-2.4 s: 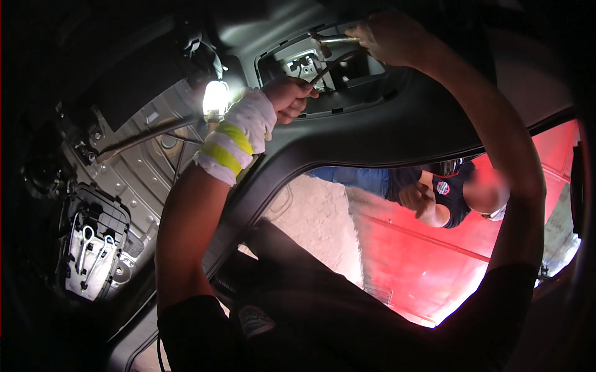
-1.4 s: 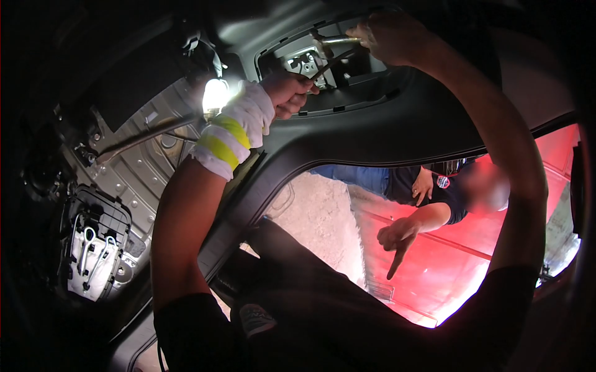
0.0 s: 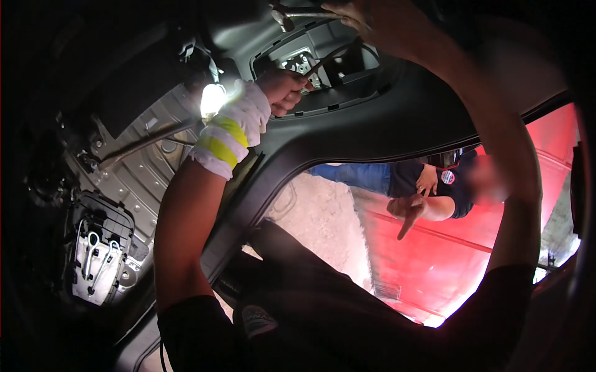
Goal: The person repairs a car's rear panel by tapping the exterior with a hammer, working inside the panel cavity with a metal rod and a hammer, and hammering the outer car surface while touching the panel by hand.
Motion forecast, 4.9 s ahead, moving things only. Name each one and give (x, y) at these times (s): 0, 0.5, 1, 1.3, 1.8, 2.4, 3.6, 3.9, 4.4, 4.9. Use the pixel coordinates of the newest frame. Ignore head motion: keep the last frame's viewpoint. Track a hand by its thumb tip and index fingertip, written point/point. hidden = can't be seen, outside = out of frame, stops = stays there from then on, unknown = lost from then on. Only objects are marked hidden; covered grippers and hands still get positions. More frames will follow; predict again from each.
ball-peen hammer: (312, 13) (318, 87) (322, 200) (312, 228) (336, 221) (374, 180) (402, 148) (389, 153) (383, 152) (389, 146)
long hooked metal rod: (314, 71) (309, 74) (308, 72) (291, 70) (234, 125) (254, 148) (263, 151) (267, 147) stops
left hand: (304, 82)/(310, 90) (302, 82)/(306, 90) (298, 81)/(301, 84) (288, 73)/(287, 80) (259, 73)/(252, 80) (283, 79)/(283, 85) (289, 81)/(290, 95) (293, 83)/(292, 97) (292, 83)/(291, 93) (298, 85)/(292, 98)
right hand: (353, 23)/(333, 2) (356, 130)/(349, 95) (337, 235)/(330, 223) (324, 249)/(322, 241) (341, 240)/(336, 229) (375, 196)/(368, 185) (394, 159)/(398, 149) (380, 167)/(385, 156) (373, 166)/(379, 155) (379, 156)/(384, 147)

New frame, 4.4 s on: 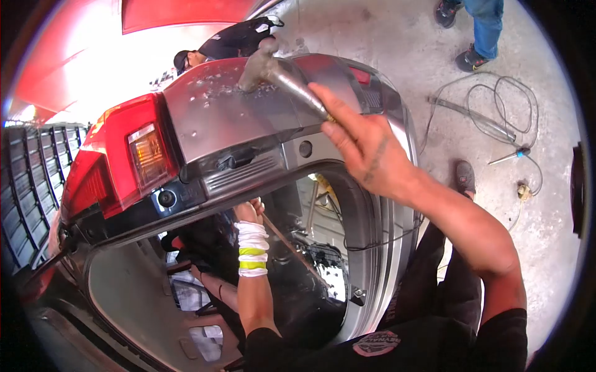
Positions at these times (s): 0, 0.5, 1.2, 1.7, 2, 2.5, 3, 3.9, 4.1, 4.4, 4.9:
ball-peen hammer: (297, 90) (279, 64) (310, 70) (316, 57) (305, 71) (305, 63) (311, 64) (304, 109) (301, 114) (271, 116) (245, 118)
right hand: (330, 127)/(319, 84) (316, 92)/(296, 65) (333, 87)/(322, 63) (338, 88)/(327, 58) (332, 98)/(319, 72) (331, 81)/(319, 60) (335, 96)/(323, 65) (336, 158)/(326, 105) (335, 157)/(323, 106) (317, 148)/(291, 99) (298, 152)/(260, 108)

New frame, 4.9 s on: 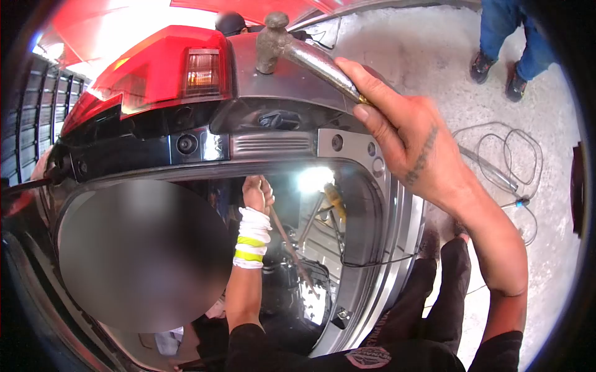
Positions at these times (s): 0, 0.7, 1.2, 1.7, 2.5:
ball-peen hammer: (324, 68) (302, 57) (311, 52) (364, 72) (317, 83)
right hand: (362, 114)/(342, 63) (352, 95)/(327, 48) (357, 91)/(329, 46) (394, 126)/(384, 71) (372, 167)/(341, 99)

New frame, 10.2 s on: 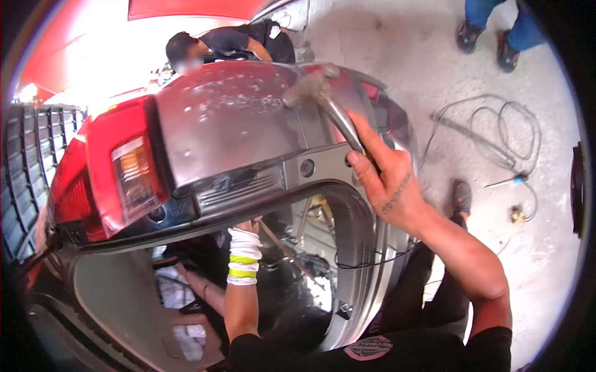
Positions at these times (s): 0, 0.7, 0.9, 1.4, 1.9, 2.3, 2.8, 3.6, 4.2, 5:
ball-peen hammer: (338, 116) (495, 265) (494, 264) (472, 308) (408, 321) (451, 350) (486, 349) hidden (487, 350) (489, 339)
long hooked metal rod: (267, 232) (297, 226) (294, 231) (277, 158) (227, 255) (299, 296) (515, 171) (550, 220) (527, 261) (532, 249)
left hand: (241, 199)/(243, 201) (242, 194)/(258, 200) (233, 198)/(238, 203) (223, 225)/(232, 230) (207, 300)/(214, 303) (266, 370)/(271, 367) (555, 260)/(548, 266) (512, 291)/(512, 277) (418, 328)/(423, 310) (402, 330)/(408, 310)
right hand: (354, 159)/(354, 115) (483, 287)/(490, 267) (483, 288)/(491, 265) (461, 325)/(472, 305) (395, 340)/(413, 317) (436, 371)/(446, 353) (479, 358)/(482, 344) unknown

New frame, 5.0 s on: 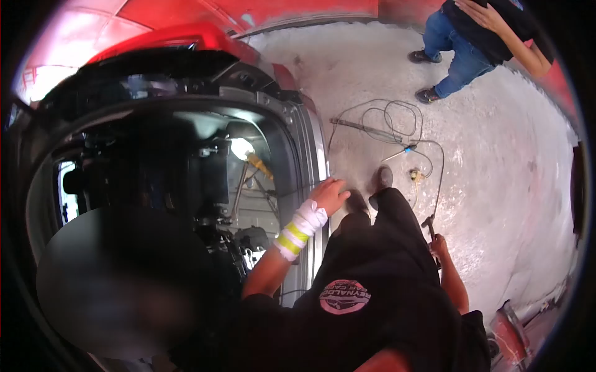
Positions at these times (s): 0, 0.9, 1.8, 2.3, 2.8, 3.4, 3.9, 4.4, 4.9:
ball-peen hammer: (433, 236) (441, 168) (318, 69) (285, 47) (273, 45) (268, 39) (271, 41) (274, 48) (276, 50)
long hooked metal rod: (439, 191) (440, 158) stops
left hand: (346, 192)/(343, 178) (265, 58)/(249, 45) (268, 61)/(259, 46) (259, 76)/(262, 54) (267, 70)/(259, 56) (268, 70)/(258, 59) stops
right hand: (431, 242)/(432, 239) (439, 174)/(440, 172) (327, 76)/(321, 71) (295, 56)/(288, 47) (282, 56)/(276, 45) (279, 49)/(271, 41) (282, 50)/(275, 39) (285, 58)/(278, 46) (286, 59)/(280, 46)

